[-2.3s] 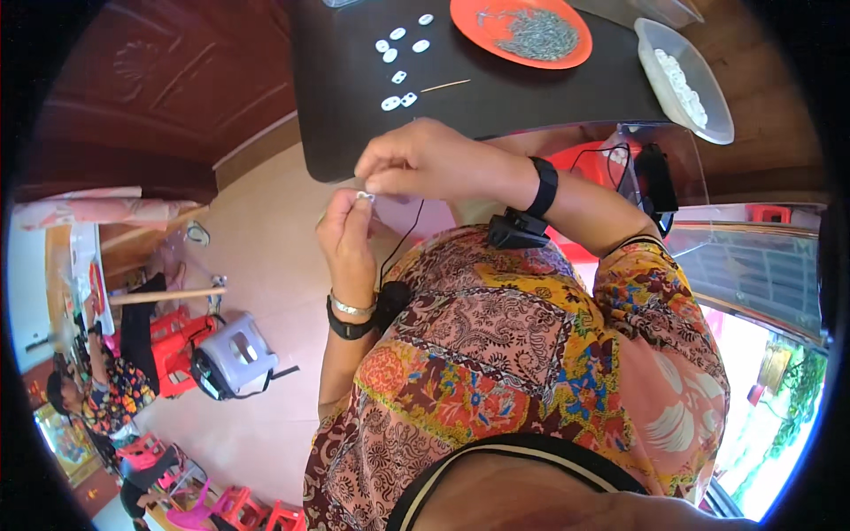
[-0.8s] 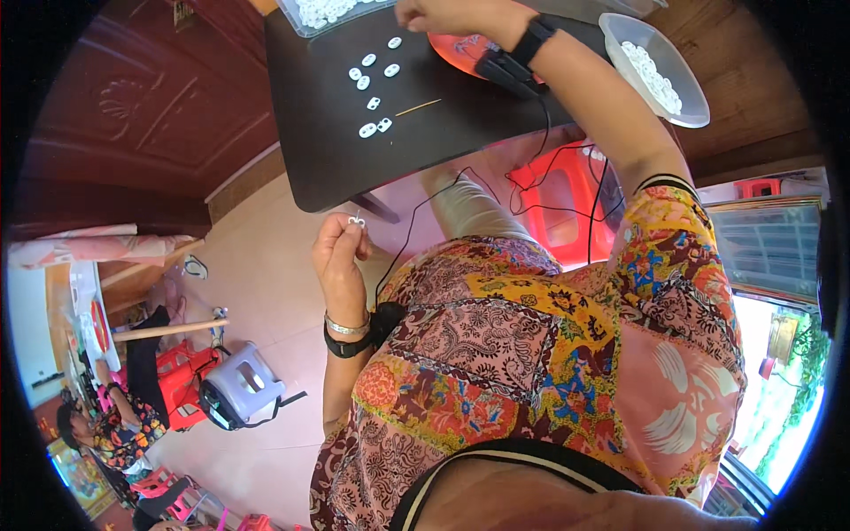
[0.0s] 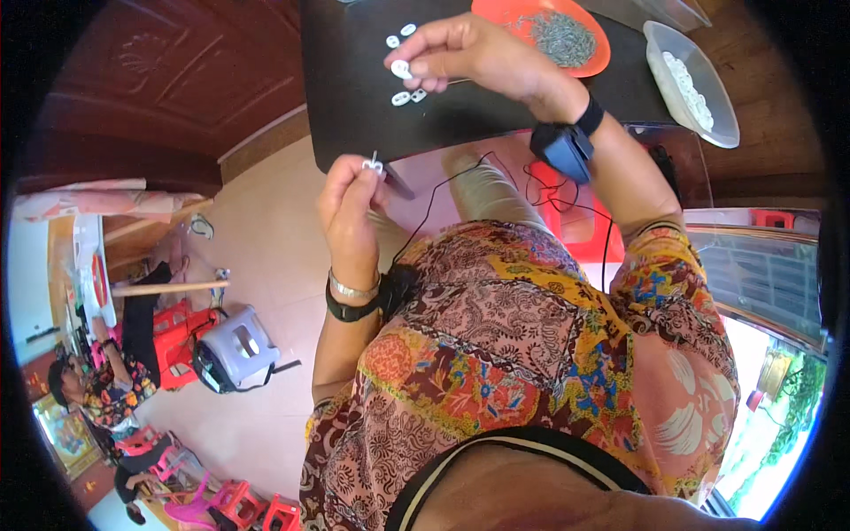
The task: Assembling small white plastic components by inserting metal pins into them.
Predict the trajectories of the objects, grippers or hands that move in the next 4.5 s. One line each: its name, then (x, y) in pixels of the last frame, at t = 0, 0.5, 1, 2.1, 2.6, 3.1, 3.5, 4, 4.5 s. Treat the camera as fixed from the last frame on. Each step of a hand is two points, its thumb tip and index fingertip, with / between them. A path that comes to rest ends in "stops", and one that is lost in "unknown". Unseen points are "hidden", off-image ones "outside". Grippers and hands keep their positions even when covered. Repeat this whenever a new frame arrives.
white plastic two-hole insert: (373, 166) (383, 155) (382, 163) (384, 164) (385, 166) (390, 173) hidden hidden hidden
white oval plastic shell: (401, 69) (386, 131) (383, 141) (383, 153) (390, 159) (394, 169) (391, 172) stops
left hand: (367, 170)/(378, 178) (381, 160)/(391, 168) (381, 166)/(390, 175) (378, 163)/(392, 173) (376, 160)/(397, 165) (368, 166)/(398, 166) (369, 174)/(395, 175) stops
right hand: (411, 68)/(397, 68) (398, 127)/(387, 127) (396, 143)/(387, 136) (400, 167)/(387, 155) (401, 173)/(384, 149) (402, 180)/(391, 158) (403, 191)/(394, 181) (404, 184)/(389, 169) (403, 185)/(391, 165)

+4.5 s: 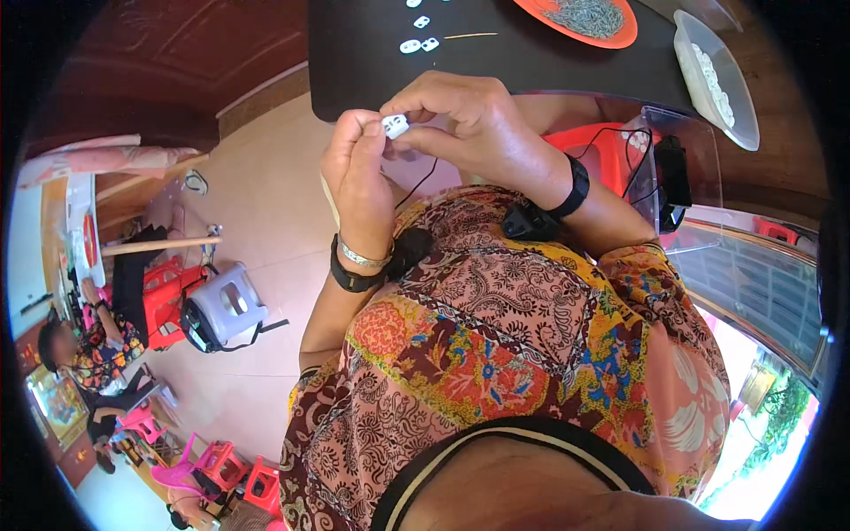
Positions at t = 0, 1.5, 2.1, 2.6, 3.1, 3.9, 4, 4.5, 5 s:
white oval plastic shell: (394, 126) (390, 128) (387, 119) (410, 70) outside outside outside outside outside
left hand: (371, 124)/(391, 128) (380, 130)/(389, 138) (366, 121)/(388, 124) (387, 64)/(406, 76) outside outside outside outside outside/(459, 5)
right hand: (404, 135)/(392, 113) (400, 148)/(408, 151) (403, 125)/(381, 113) (432, 76)/(404, 55) outside outside outside outside outside

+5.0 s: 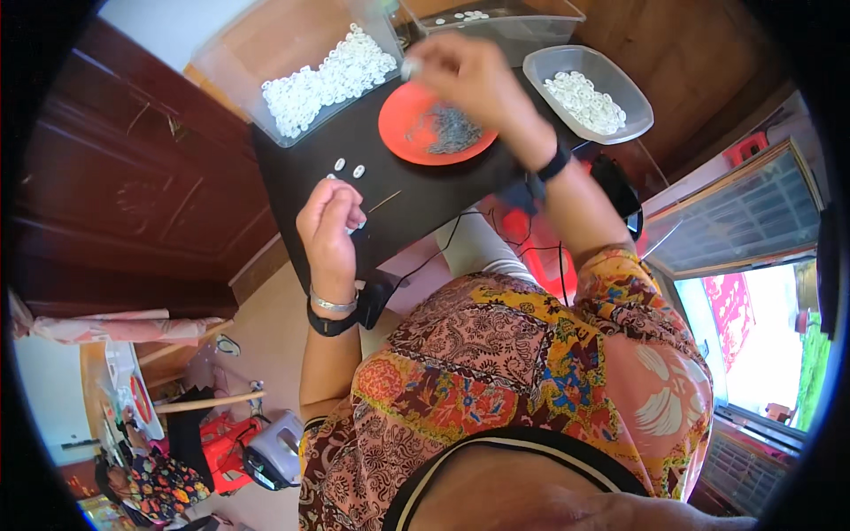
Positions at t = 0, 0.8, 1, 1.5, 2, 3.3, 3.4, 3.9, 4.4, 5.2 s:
white plastic two-hole insert: (350, 202) (350, 202) (350, 202) (346, 200) (364, 247) (354, 247) (350, 246) (349, 241) (355, 249) (361, 250)
left hand: (343, 191)/(357, 201) (317, 252)/(325, 246) (318, 253)/(325, 247) (316, 251)/(324, 245) (354, 246)/(366, 242) (351, 248)/(355, 256) (347, 247)/(351, 254) (347, 242)/(356, 251) (357, 253)/(362, 258) (360, 254)/(367, 258)
right hand: (416, 69)/(415, 62) (351, 177)/(348, 176) (352, 185)/(350, 184) (350, 200)/(351, 193) (376, 249)/(366, 242) (429, 132)/(427, 134) (425, 129)/(426, 129) (409, 124)/(405, 127) (362, 231)/(363, 234) (363, 243)/(365, 243)

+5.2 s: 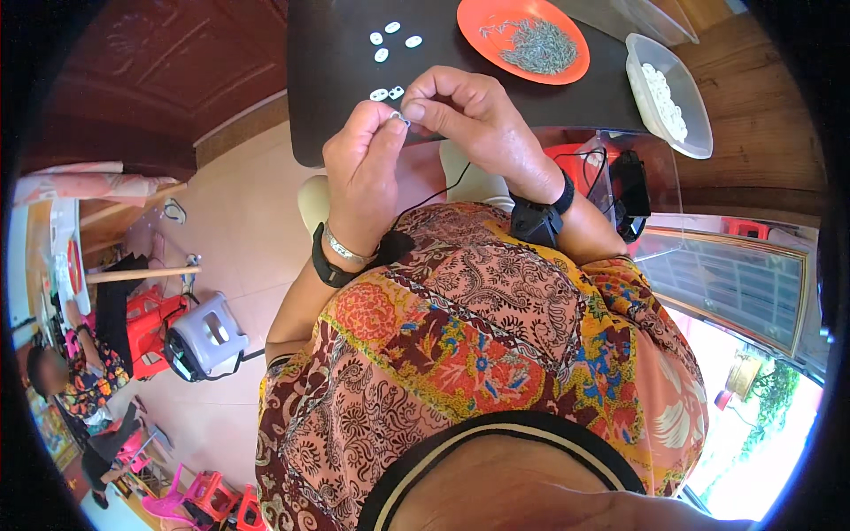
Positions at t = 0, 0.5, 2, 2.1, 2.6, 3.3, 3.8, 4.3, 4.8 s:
white plastic two-hole insert: (400, 118) (368, 126) (373, 108) (374, 108) (371, 116) (376, 114) (380, 125) hidden hidden
white oval plastic shell: (381, 54) (381, 54) (389, 82) (387, 86) (375, 103) (384, 110) (387, 122) (375, 132) (376, 129)
small metal pin: (402, 113) (373, 116) (376, 99) (377, 101) hidden hidden hidden hidden hidden
left hand: (397, 123)/(400, 132) (364, 128)/(370, 138) (367, 109)/(376, 122) (366, 109)/(376, 122) (365, 114)/(373, 126) (367, 107)/(386, 116) (363, 116)/(384, 128) (349, 127)/(369, 139) (344, 125)/(368, 132)
right hand: (410, 110)/(407, 113) (402, 91)/(391, 86) (400, 81)/(387, 76) (398, 86)/(385, 80) (383, 114)/(375, 100) (386, 126)/(376, 96) (386, 138)/(379, 115) (377, 150)/(372, 135) (371, 148)/(365, 135)

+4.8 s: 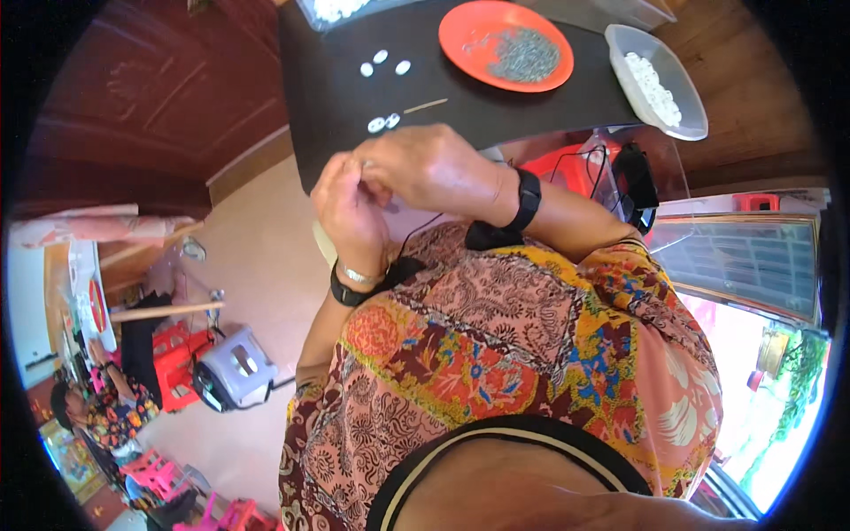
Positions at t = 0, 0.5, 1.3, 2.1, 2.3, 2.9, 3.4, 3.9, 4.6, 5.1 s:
white plastic two-hole insert: (393, 121) (393, 121) (393, 121) (393, 121) (393, 121) (391, 135) (390, 149) (373, 159) (351, 153) (343, 161)
left hand: (346, 158)/(369, 163) (353, 154)/(377, 156) (342, 162)/(364, 167) (332, 171)/(352, 178) (326, 174)/(346, 179) (345, 155)/(364, 155) (371, 150)/(383, 154) (363, 157)/(371, 166) (339, 153)/(349, 162) (336, 161)/(350, 165)
right hand: (375, 177)/(367, 166) (379, 173)/(372, 146) outside (389, 50)/(382, 44) (391, 87)/(381, 79) (380, 123)/(382, 120) (402, 158)/(400, 150) (462, 40)/(462, 36) (473, 36)/(476, 29) (474, 28)/(467, 29)

